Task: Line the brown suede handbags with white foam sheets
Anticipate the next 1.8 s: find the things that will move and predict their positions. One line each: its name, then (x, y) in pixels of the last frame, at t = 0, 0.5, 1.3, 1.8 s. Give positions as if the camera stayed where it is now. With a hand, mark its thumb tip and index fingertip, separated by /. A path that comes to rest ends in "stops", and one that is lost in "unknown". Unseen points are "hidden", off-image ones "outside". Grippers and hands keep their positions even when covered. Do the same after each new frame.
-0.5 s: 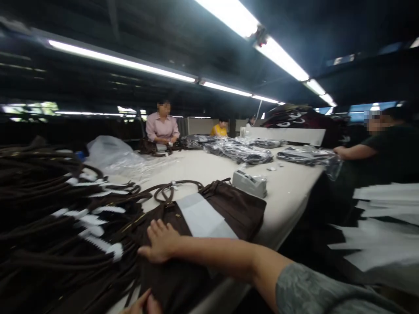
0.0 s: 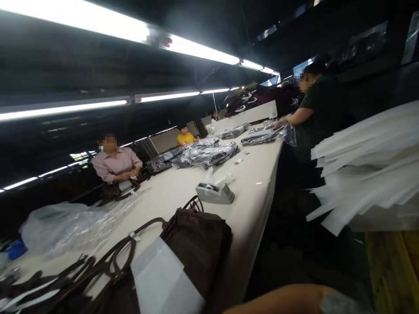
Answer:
brown suede handbag: (200, 244) (192, 248) (198, 265) (202, 264)

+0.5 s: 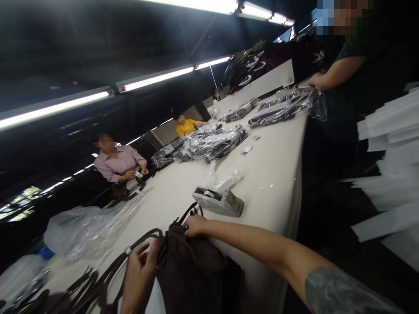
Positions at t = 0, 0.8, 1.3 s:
brown suede handbag: (195, 270) (203, 291) (209, 288)
left hand: (163, 234)/(152, 239) (170, 248)/(168, 241) (174, 249)/(170, 239)
right hand: (186, 237)/(187, 233) (178, 249)/(181, 243) (181, 239)/(181, 239)

